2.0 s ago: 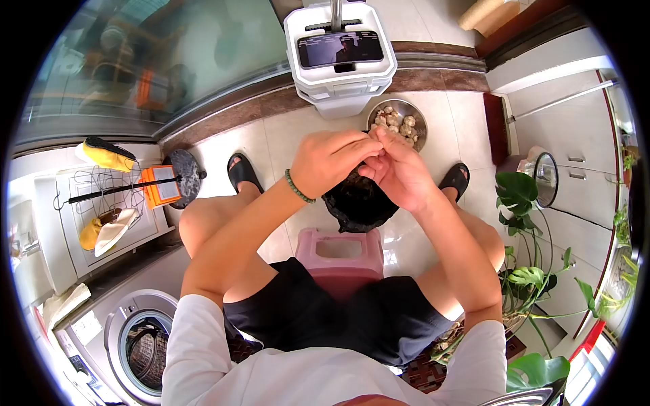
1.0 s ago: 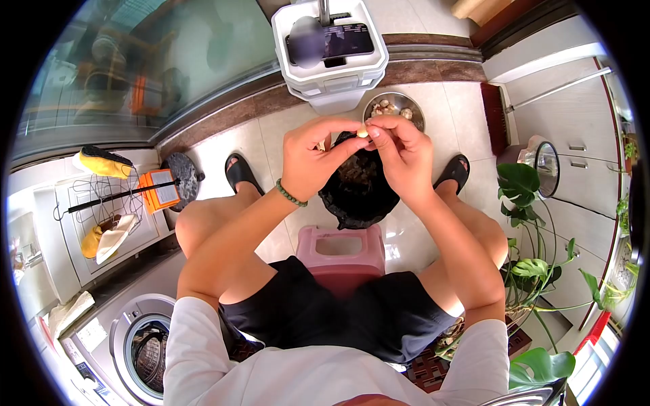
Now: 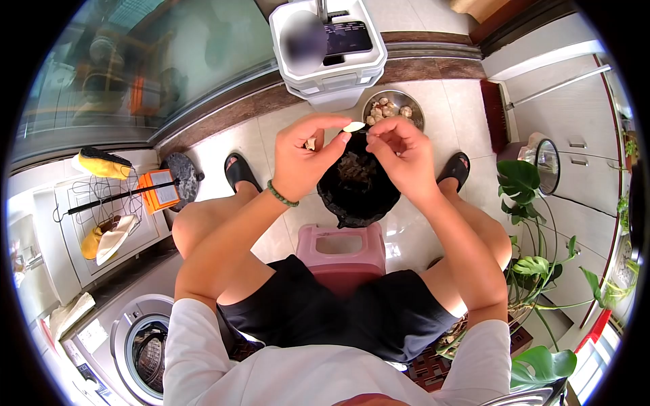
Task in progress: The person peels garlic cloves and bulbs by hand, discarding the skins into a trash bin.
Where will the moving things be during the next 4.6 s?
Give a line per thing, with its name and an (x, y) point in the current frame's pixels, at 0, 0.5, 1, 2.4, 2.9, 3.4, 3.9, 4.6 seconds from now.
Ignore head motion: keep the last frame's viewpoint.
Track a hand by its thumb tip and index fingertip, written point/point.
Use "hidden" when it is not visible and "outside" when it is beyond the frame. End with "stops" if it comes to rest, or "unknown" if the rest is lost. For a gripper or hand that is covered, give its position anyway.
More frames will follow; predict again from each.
pale peeled garlic clove: (353, 127) (352, 130) (358, 135) (358, 140) (352, 129) (341, 145) (339, 128) (337, 143)
left hand: (346, 139)/(348, 123) (343, 138)/(344, 122) (351, 140)/(358, 136) (359, 150)/(360, 150) (349, 140)/(348, 139) (341, 155)/(336, 158) (332, 140)/(333, 133) (320, 151)/(331, 140)
right hand: (375, 135)/(376, 132) (361, 159)/(359, 153) (364, 132)/(362, 129) (361, 133)/(358, 139) (360, 119)/(352, 125) (342, 141)/(339, 142) (356, 117)/(341, 114) (346, 148)/(337, 136)

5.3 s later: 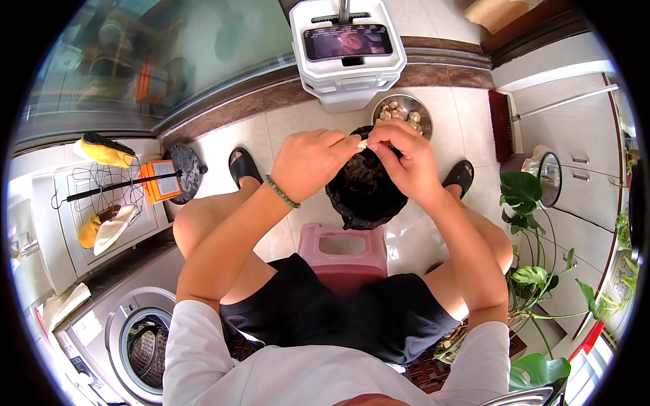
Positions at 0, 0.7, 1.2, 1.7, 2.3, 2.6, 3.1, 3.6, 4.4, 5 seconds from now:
pale peeled garlic clove: (363, 144) (369, 139) (375, 140) (374, 134) (367, 137) (358, 126) (360, 131) (373, 145) (376, 136) (380, 142)
garlic clove with papery skin: hidden hidden hidden hidden (332, 148) hidden hidden hidden (342, 149) (345, 155)
left hand: (352, 151)/(355, 143) (362, 153)/(366, 139) (364, 150)/(368, 136) (371, 145)/(368, 133) (361, 146)/(364, 131) (348, 125)/(360, 129) (350, 129)/(366, 137) (371, 148)/(377, 154) (372, 145)/(378, 137) (376, 152)/(381, 140)
right hand: (375, 145)/(374, 142) (378, 148)/(383, 138) (382, 138)/(378, 138) (381, 136)/(376, 137) (384, 133)/(383, 135) (377, 146)/(375, 142) (372, 166)/(371, 166) (379, 142)/(375, 141) (390, 126)/(377, 132) (392, 127)/(381, 136)

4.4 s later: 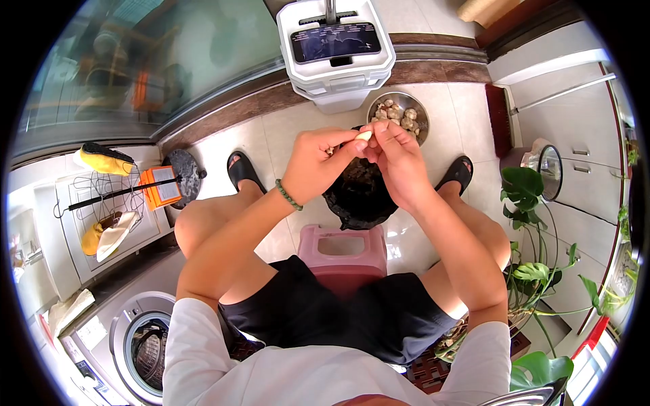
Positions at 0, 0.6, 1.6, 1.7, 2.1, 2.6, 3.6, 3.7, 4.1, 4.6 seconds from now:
pale peeled garlic clove: (364, 136) (367, 142) (356, 129) (355, 130) (355, 133) (346, 125) (338, 137) (345, 140) (356, 143) (356, 135)
garlic clove with papery skin: (330, 150) (333, 157) (326, 145) (325, 145) (320, 145) (316, 145) (307, 145) (311, 147) (319, 148) (320, 146)
left hand: (360, 146)/(366, 137) (364, 153)/(368, 140) (352, 137)/(358, 129) (353, 139)/(358, 130) (350, 138)/(355, 132) (339, 125)/(351, 116) (330, 141)/(341, 126) (335, 145)/(346, 132) (349, 147)/(358, 135) (346, 141)/(358, 131)
right hand: (377, 125)/(363, 132) (379, 126)/(368, 135) (367, 130)/(361, 128) (365, 132)/(360, 131) (362, 134)/(361, 137) (364, 142)/(366, 142) (357, 151)/(356, 144) (359, 145)/(358, 139) (359, 136)/(353, 141) (367, 131)/(361, 139)

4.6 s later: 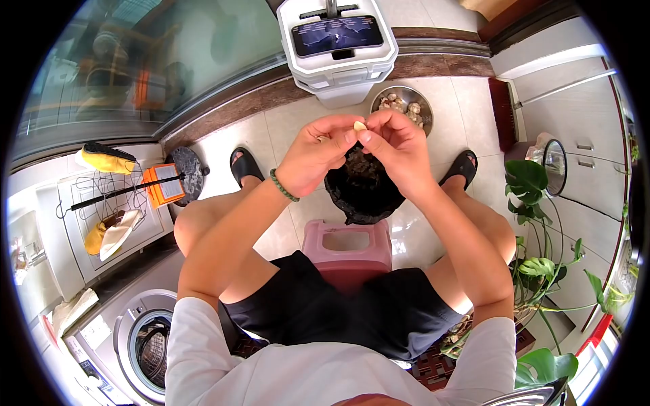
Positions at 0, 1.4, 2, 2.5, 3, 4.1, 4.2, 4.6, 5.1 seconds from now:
pale peeled garlic clove: (360, 127) (356, 129) (363, 135) (433, 272) (470, 340) hidden hidden hidden hidden
garlic clove with papery skin: (323, 139) (321, 135) (326, 141) hidden hidden (352, 162) (352, 161) (377, 158) (373, 163)
left hand: (350, 133)/(362, 124) (350, 127)/(353, 128) (361, 142)/(363, 136) (355, 136)/(370, 137) (361, 133)/(377, 143) (353, 169)/(365, 149) (353, 167)/(364, 147) (375, 163)/(385, 146) (372, 171)/(375, 145)
right hand: (371, 122)/(365, 132) (384, 128)/(379, 144) (371, 138)/(369, 137) (445, 277)/(443, 260) (518, 314)/(548, 321) (427, 142)/(426, 144) (428, 142)/(427, 143) (411, 150)/(407, 142) (380, 155)/(378, 149)

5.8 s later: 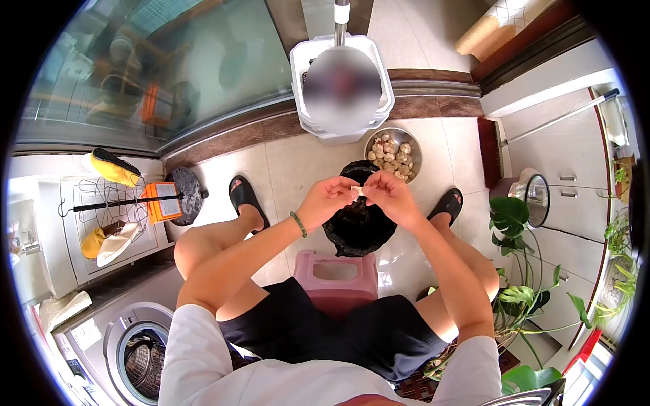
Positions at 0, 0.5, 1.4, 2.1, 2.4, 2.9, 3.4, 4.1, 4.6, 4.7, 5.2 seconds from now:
garlic clove with papery skin: (357, 190) (357, 186) (356, 198) (341, 186) (340, 187) (344, 198) (353, 201) (358, 202) (356, 203) (359, 201) (363, 201)
left hand: (355, 194)/(360, 188) (351, 187)/(355, 185) (353, 195)/(358, 194) (348, 188)/(346, 189) (346, 187)/(346, 189) (351, 202)/(354, 191) (358, 204)/(365, 188) (357, 201)/(355, 205) (349, 200)/(353, 202) (349, 207)/(352, 201) (359, 203)/(366, 197)
right hand: (367, 186)/(367, 187) (361, 191)/(363, 189) (364, 204)/(367, 206) (357, 209)/(362, 212) (361, 213)/(363, 212) (357, 205)/(355, 199) (358, 205)/(353, 198) (360, 210)/(361, 203) (360, 210)/(363, 205) (361, 207)/(366, 203) (360, 204)/(368, 205)

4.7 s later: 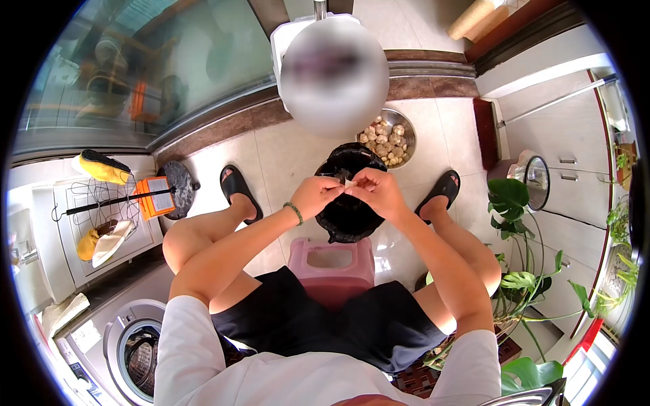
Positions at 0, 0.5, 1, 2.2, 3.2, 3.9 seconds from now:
left hand: (338, 191)/(341, 184) (347, 186)/(354, 179) (348, 191)/(350, 187) (349, 189)/(351, 188) (344, 184)/(350, 187) (338, 168)/(342, 170)

